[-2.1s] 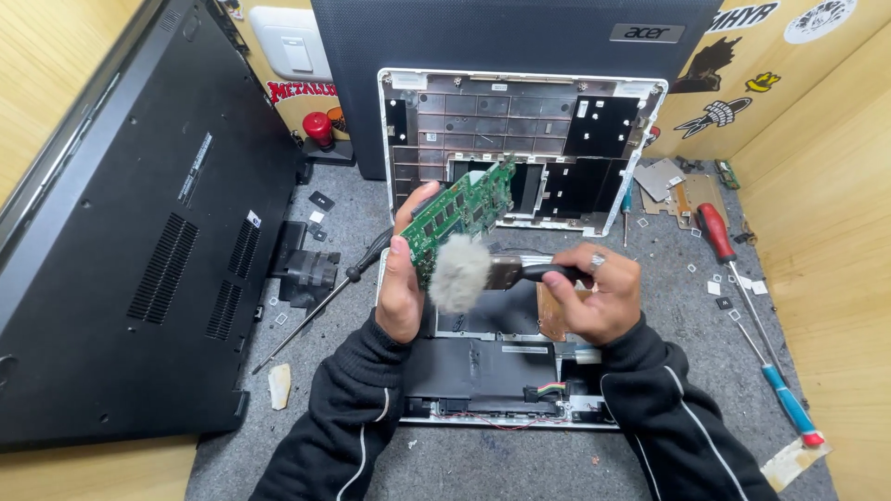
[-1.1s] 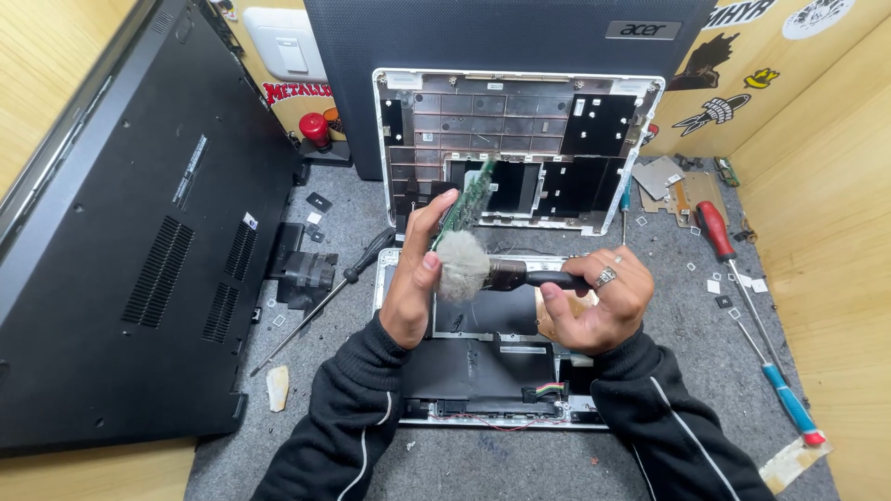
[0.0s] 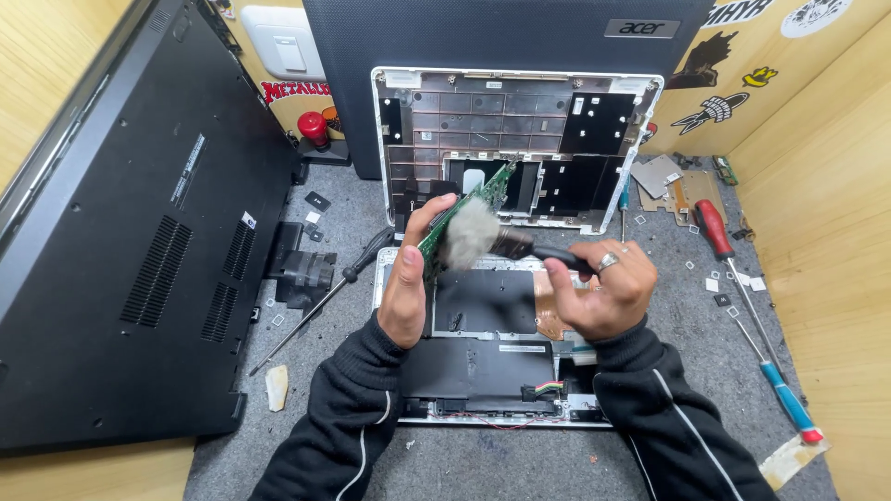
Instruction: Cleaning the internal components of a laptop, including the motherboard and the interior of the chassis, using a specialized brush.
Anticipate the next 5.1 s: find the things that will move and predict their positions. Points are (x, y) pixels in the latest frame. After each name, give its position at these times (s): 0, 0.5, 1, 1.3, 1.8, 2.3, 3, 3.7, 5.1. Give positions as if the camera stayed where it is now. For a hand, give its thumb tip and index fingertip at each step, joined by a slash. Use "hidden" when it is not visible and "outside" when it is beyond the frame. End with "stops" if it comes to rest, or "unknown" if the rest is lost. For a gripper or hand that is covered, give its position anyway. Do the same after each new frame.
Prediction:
green laptop motherboard: (454, 218) (458, 223) (456, 226) (467, 214) (465, 212) (467, 209) (452, 221) (452, 222) (520, 247)
black-handled brush with fluffy white bristles: (512, 245) (540, 208) (529, 215) (483, 276) (490, 285) (502, 273) (533, 217) (556, 207) (635, 203)
left hand: (409, 248)/(450, 197) (419, 252)/(449, 197) (425, 259)/(456, 199) (416, 254)/(453, 199) (415, 255)/(452, 196) (413, 255)/(452, 200) (405, 251)/(440, 196) (400, 250)/(437, 196) (486, 297)/(431, 188)
right hand: (545, 256)/(567, 260) (572, 233)/(592, 245) (563, 243)/(579, 253) (519, 277)/(534, 279) (527, 276)/(537, 295) (535, 266)/(547, 294) (566, 232)/(571, 268) (593, 220)/(588, 262) (579, 242)/(598, 264)

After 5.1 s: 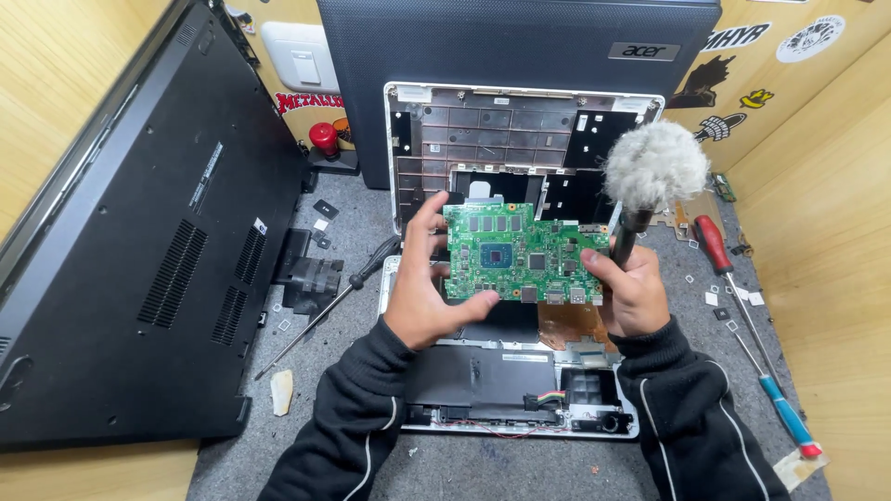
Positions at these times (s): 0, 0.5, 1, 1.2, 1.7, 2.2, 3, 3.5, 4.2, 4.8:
green laptop motherboard: (525, 256) (535, 284) (449, 230) (435, 228) (458, 231) (459, 238) (460, 241) (460, 254) (459, 241) (475, 272)
black-handled brush with fluffy white bristles: (636, 216) (633, 242) (605, 252) (485, 301) (489, 307) (490, 300) (515, 271) (570, 226) (524, 286) (555, 230)
left hand: (492, 304)/(439, 198) (509, 334)/(506, 229) (446, 279)/(447, 201) (420, 258)/(478, 233) (421, 245)/(486, 254) (415, 260)/(482, 256) (423, 257)/(492, 258) (416, 250)/(497, 277) (425, 242)/(482, 245) (442, 275)/(507, 299)
right hand: (582, 252)/(600, 275) (575, 277)/(603, 293) (588, 266)/(570, 277) (514, 303)/(506, 282) (515, 307)/(515, 286) (522, 298)/(528, 279) (547, 276)/(556, 251) (601, 236)/(618, 229) (545, 285)/(560, 271) (570, 242)/(589, 245)

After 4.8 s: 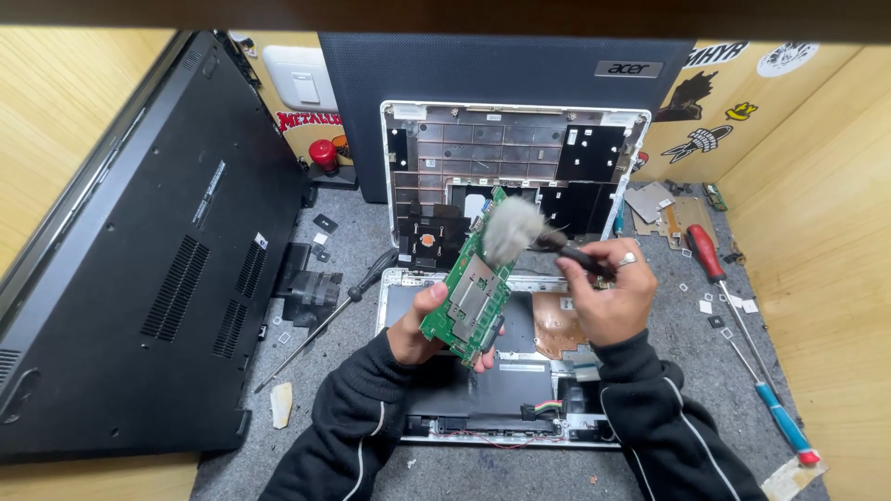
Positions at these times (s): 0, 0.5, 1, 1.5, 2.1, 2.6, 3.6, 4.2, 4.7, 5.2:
green laptop motherboard: (472, 283) (437, 242) (443, 252) (431, 247) (437, 241) (430, 239) (488, 255) (481, 286) (454, 257) (471, 264)
black-handled brush with fluffy white bristles: (550, 241) (532, 243) (542, 232) (567, 234) (519, 294) (503, 295) (518, 295) (551, 254) (542, 245) (576, 238)
left hand: (439, 286)/(505, 309) (414, 283)/(465, 243) (455, 322)/(468, 239) (427, 309)/(459, 239) (406, 271)/(458, 239) (385, 251)/(454, 224) (468, 335)/(497, 237) (465, 338)/(510, 254) (430, 306)/(485, 247) (454, 310)/(496, 251)
right hand: (565, 252)/(584, 255) (565, 259)/(580, 256) (581, 251)/(575, 235) (597, 249)/(589, 236) (545, 283)/(531, 273) (533, 283)/(520, 274) (533, 288)/(519, 274) (563, 262)/(554, 251) (563, 265)/(559, 246) (582, 260)/(585, 246)

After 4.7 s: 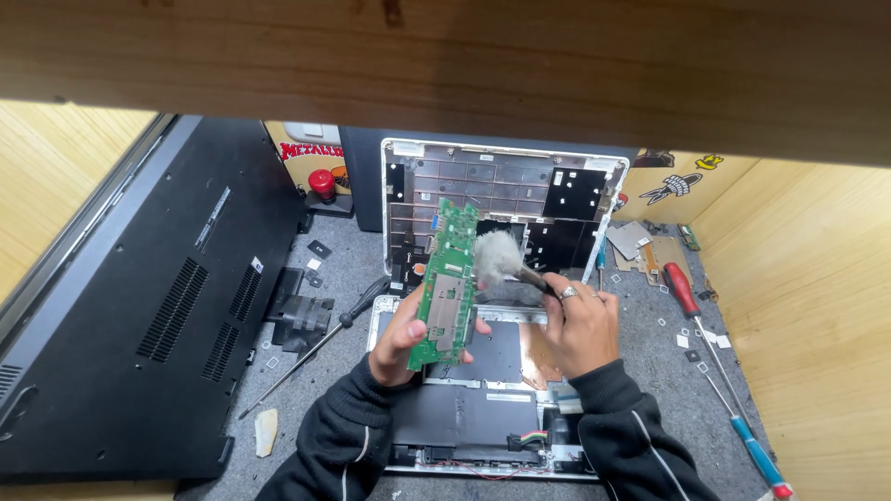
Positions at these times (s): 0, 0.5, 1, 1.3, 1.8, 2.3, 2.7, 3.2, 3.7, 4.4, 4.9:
green laptop motherboard: (447, 285) (458, 293) (457, 284) (451, 282) (453, 289) (453, 282) (443, 275) (434, 271) (429, 277) (441, 286) (431, 263)
black-handled brush with fluffy white bristles: (529, 277) (561, 271) (559, 286) (553, 269) (531, 296) (516, 311) (510, 323) (505, 310) (639, 263) (626, 252) (630, 255)
left hand: (423, 333)/(476, 277) (446, 337)/(486, 281) (440, 325)/(477, 275) (438, 326)/(470, 269) (471, 359)/(447, 253) (475, 360)/(451, 251) (460, 340)/(440, 244) (435, 316)/(428, 242) (380, 280)/(449, 265) (395, 295)/(471, 280) (472, 313)/(387, 236)
right hand: (549, 297)/(546, 278) (567, 292)/(570, 279) (562, 294)/(557, 277) (566, 288)/(558, 273) (551, 300)/(529, 285) (534, 309)/(527, 310) (528, 315)/(528, 316) (529, 305)/(535, 308) (626, 279)/(621, 268) (616, 282)/(627, 268) (624, 295)/(641, 271)

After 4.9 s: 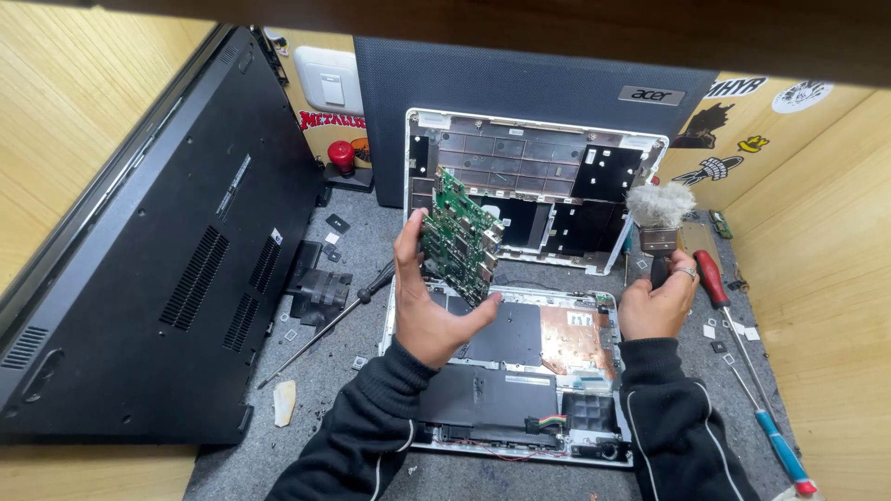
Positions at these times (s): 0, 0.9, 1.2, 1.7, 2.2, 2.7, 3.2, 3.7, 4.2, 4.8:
green laptop motherboard: (461, 239) (523, 272) (632, 227) (591, 232) (580, 225) stops
black-handled brush with fluffy white bristles: (659, 241) (589, 336) (699, 273) (657, 254) (641, 251) (573, 220) (542, 291) (513, 342) (513, 318) (522, 310)
left hand: (495, 294)/(411, 211) (525, 335)/(492, 241) (477, 281)/(448, 225) (467, 267)/(457, 249) (468, 271)/(460, 250) (424, 259)/(420, 250) (434, 262)/(432, 262) (430, 260)/(422, 274) stops
right hand: (649, 282)/(669, 257) (608, 266)/(610, 272) (665, 248)/(660, 261) (633, 254)/(628, 249) (622, 261)/(609, 262) (584, 291)/(590, 244) (593, 300)/(602, 279) (548, 296)/(550, 285) (552, 305)/(558, 296) (547, 304)/(548, 306)

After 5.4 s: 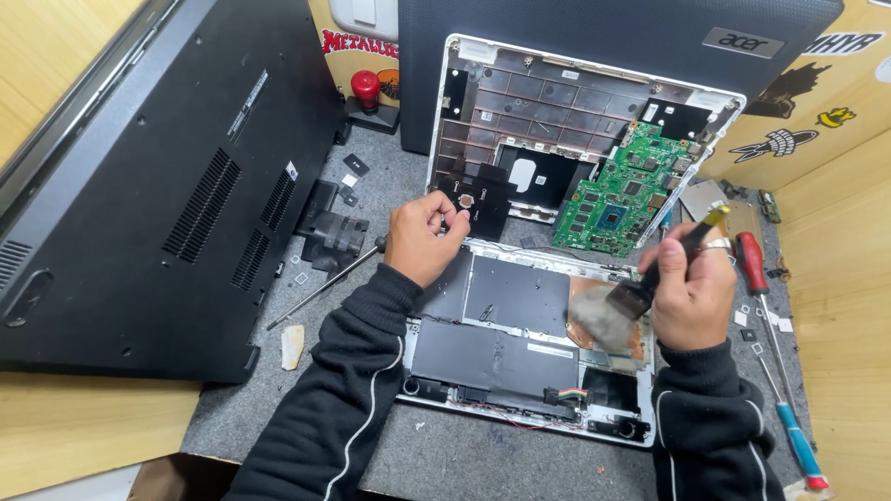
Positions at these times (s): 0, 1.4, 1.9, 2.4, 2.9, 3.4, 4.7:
black-handled brush with fluffy white bristles: (633, 298) (656, 318) (666, 294) (672, 276) (678, 281) (641, 294) (597, 320)
right hand: (670, 240)/(666, 248) (617, 320)/(639, 326) (637, 289)/(641, 281) (645, 280)/(655, 269) (650, 276)/(652, 269) (614, 298)/(613, 287) (559, 325)/(561, 318)

